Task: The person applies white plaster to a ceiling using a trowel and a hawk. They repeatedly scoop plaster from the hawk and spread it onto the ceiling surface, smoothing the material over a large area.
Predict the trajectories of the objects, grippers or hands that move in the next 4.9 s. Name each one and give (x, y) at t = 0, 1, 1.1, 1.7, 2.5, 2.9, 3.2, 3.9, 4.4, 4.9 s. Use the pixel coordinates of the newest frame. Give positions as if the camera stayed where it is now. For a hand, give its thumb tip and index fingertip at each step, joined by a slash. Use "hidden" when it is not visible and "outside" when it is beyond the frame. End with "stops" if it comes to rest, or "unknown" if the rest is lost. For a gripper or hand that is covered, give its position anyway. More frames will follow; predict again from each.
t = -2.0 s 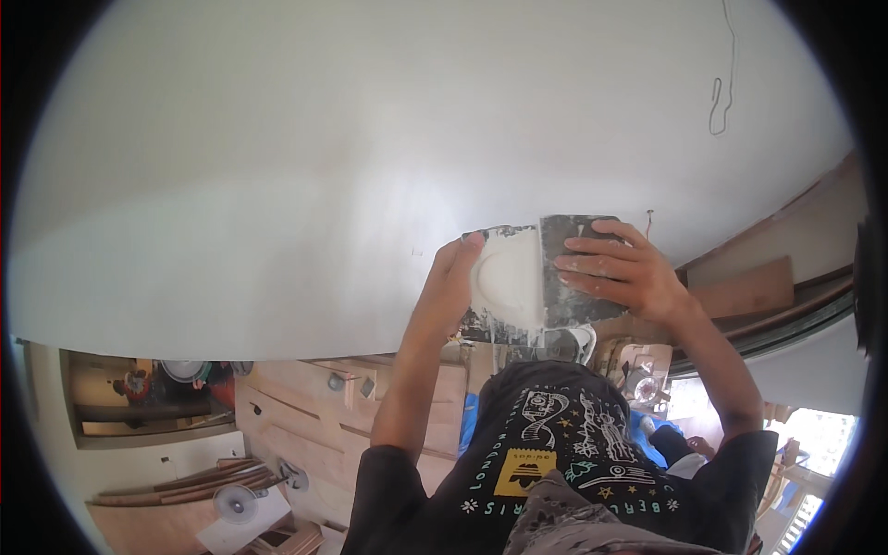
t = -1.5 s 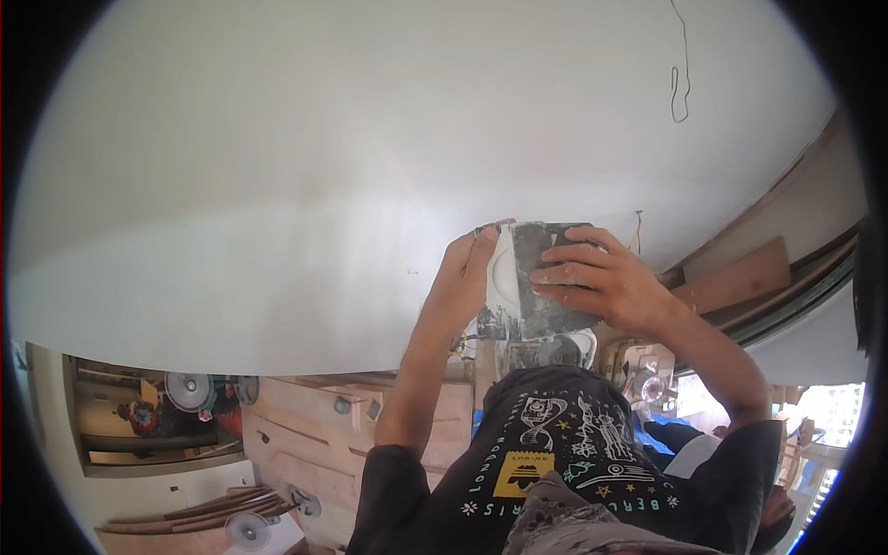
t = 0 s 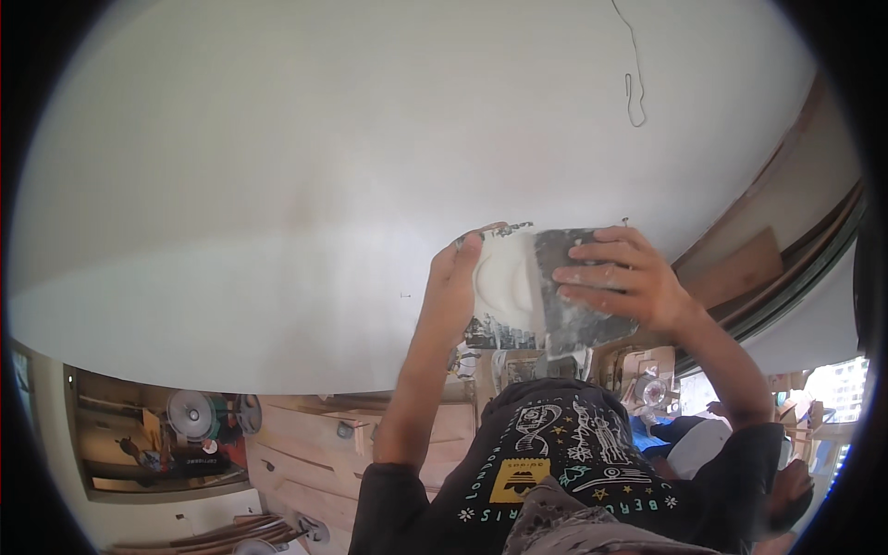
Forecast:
metal hawk plate with white plaster: (502, 286) (456, 325) (453, 322) (453, 323) (456, 324) (457, 327) (461, 324) (451, 315) (522, 274) (524, 281)
wide dark metal plastering scraper: (583, 287) outside outside outside hidden hidden hidden outside (545, 177) (539, 205)
left hand: (474, 235)/(503, 234) (413, 295)/(435, 290) (412, 298)/(435, 292) (414, 310)/(430, 301) (417, 308)/(436, 301) (421, 304)/(442, 295) (427, 297)/(450, 290) (409, 290)/(437, 283) (488, 219)/(501, 221) (484, 229)/(499, 227)
right hand: (600, 304)/(569, 296) outside outside outside unknown

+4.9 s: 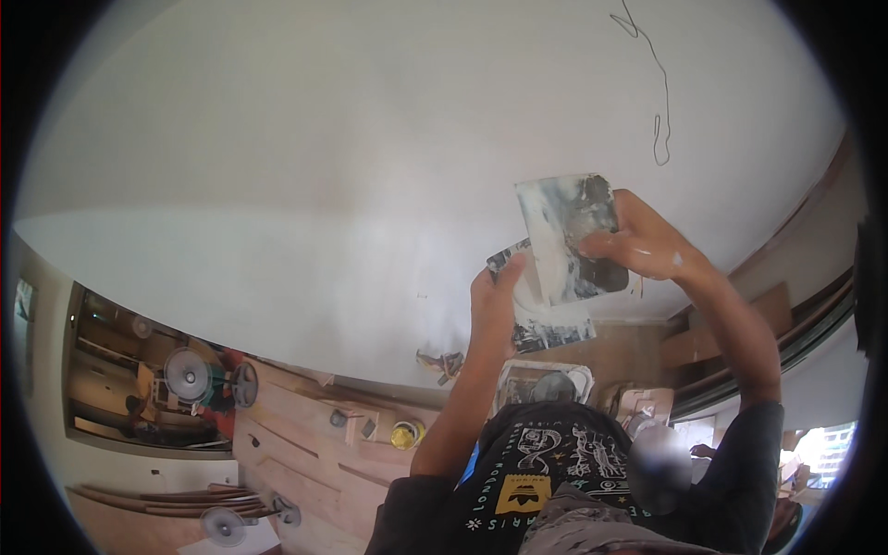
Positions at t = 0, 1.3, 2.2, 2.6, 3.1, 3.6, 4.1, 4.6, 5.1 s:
metal hawk plate with white plaster: (544, 311) (464, 340) (471, 353) (485, 351) (531, 304) (549, 297) (463, 321) (450, 329) (453, 330)
wide dark metal plastering scraper: (572, 237) outside hidden hidden (785, 213) (671, 244) outside outside hidden
left hand: (513, 253)/(528, 252) (409, 331)/(438, 316) (413, 332)/(457, 318) (430, 322)/(477, 311) (487, 274)/(517, 267) (500, 254)/(525, 247) (419, 310)/(440, 293) (411, 320)/(427, 306) (412, 314)/(434, 300)
right hand: (590, 243)/(591, 238) outside unknown

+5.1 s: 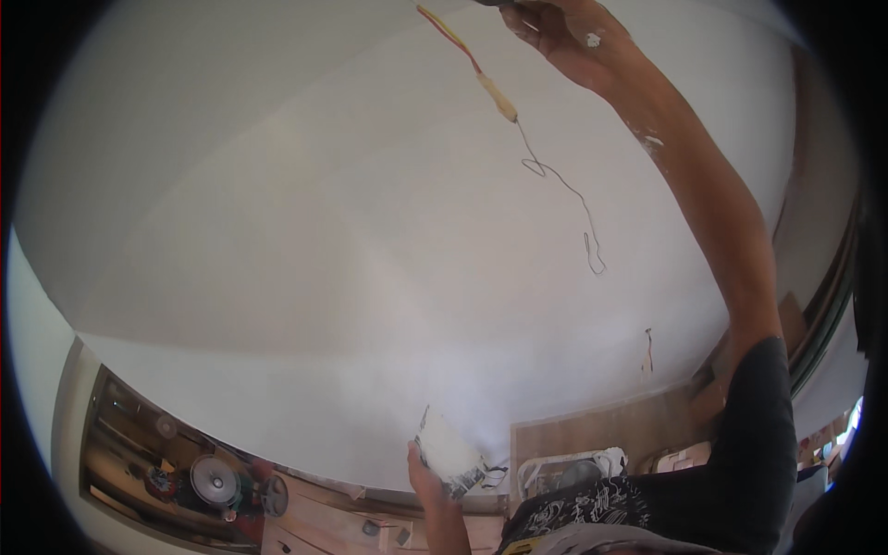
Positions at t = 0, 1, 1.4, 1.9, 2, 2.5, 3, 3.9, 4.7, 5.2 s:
metal hawk plate with white plaster: (450, 452) (458, 461) (470, 455) (456, 457) (455, 458) (450, 463) (451, 464) (518, 437) (452, 468) (438, 477)
wide dark metal plastering scraper: (493, 3) (781, 54) hidden (584, 40) (564, 25) outside outside (740, 431) (543, 24) outside
left hand: (411, 442)/(431, 428) (419, 446)/(447, 431) (429, 441)/(456, 428) (414, 450)/(434, 434) (412, 451)/(432, 434) (411, 456)/(428, 440) (414, 453)/(438, 437) (491, 416)/(514, 411) (419, 459)/(438, 443) (403, 476)/(418, 459)

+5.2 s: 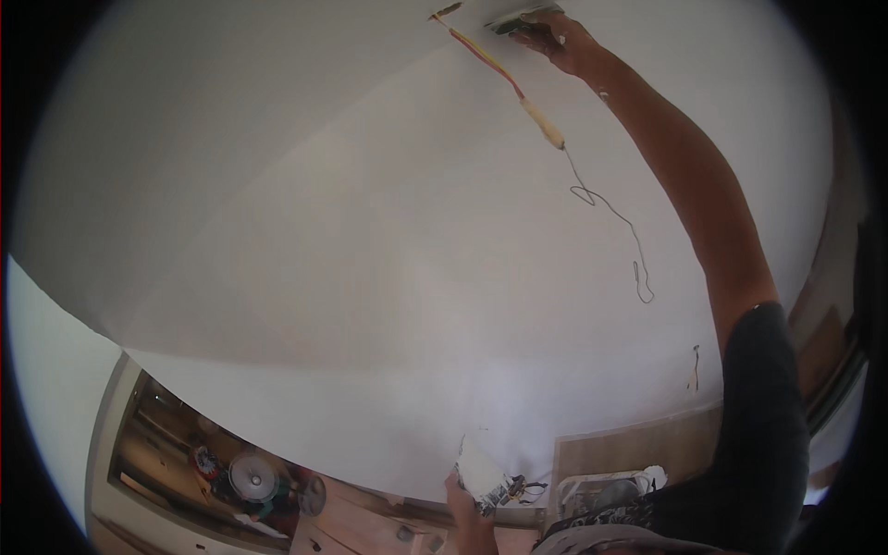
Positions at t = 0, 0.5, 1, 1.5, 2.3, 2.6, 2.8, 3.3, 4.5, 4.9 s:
metal hawk plate with white plaster: (483, 476) (491, 467) (521, 450) (564, 444) (574, 448) (596, 457) (638, 457) (667, 460) (656, 452) (657, 453)
wide dark metal plastering scraper: (523, 21) outside hidden (682, 492) (565, 538) (576, 534) (597, 537) (618, 536) stops
left hand: (450, 474)/(464, 460) (461, 459)/(480, 445) (494, 430)/(516, 423) (535, 419)/(561, 413) (538, 442)/(557, 432) (567, 461)/(575, 454) (556, 468)/(561, 474) (521, 515)/(518, 521) (504, 453)/(511, 461) (516, 439)/(532, 437)
right hand: (522, 22)/(516, 20) outside unknown

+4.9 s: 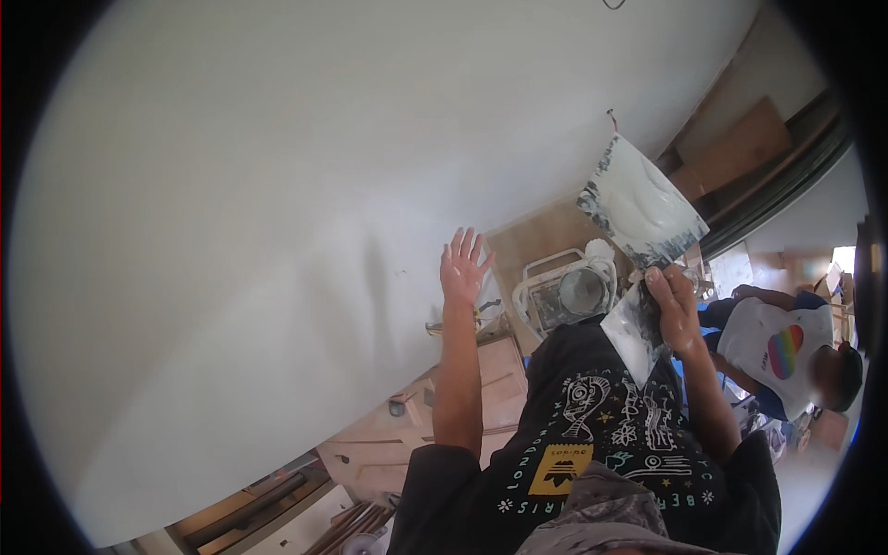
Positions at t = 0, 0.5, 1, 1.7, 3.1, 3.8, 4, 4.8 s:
metal hawk plate with white plaster: (640, 204) (560, 262) (500, 327) (563, 348) hidden (565, 319) (559, 316) (574, 313)
wide dark metal plastering scraper: (638, 330) (584, 348) (607, 346) (597, 316) (615, 311) (613, 320) (627, 327) (627, 337)
left hand: (448, 242)/(465, 233) (509, 277)/(525, 264) (468, 320)/(479, 314) (543, 343)/(552, 341) unknown
right hand: (651, 273)/(646, 290) (576, 305)/(585, 310) (593, 320)/(597, 318) (584, 300)/(583, 287) (596, 289)/(592, 288) (599, 300)/(601, 298) (611, 298)/(613, 296) (617, 301)/(620, 298)

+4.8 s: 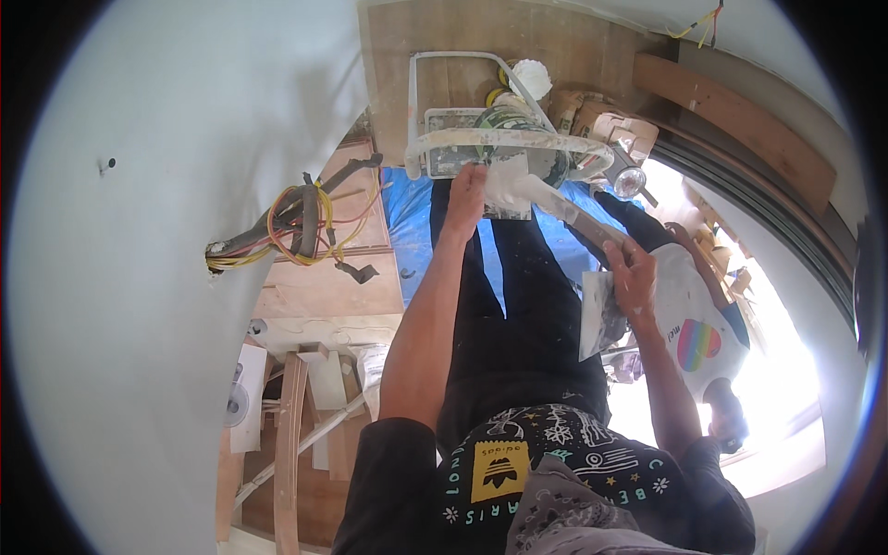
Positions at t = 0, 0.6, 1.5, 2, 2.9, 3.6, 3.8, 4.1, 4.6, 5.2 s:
metal hawk plate with white plaster: (505, 190) (518, 209) hidden hidden hidden hidden hidden outside outside outside
wide dark metal plastering scraper: (601, 312) (580, 299) (756, 549) hidden hidden hidden outside (709, 469) hidden hidden
long narrow plaster scooping stick: (577, 219) (576, 229) (586, 546) hidden hidden hidden hidden hidden hidden hidden
right hand: (610, 244)/(610, 232) (585, 253)/(587, 252) unknown

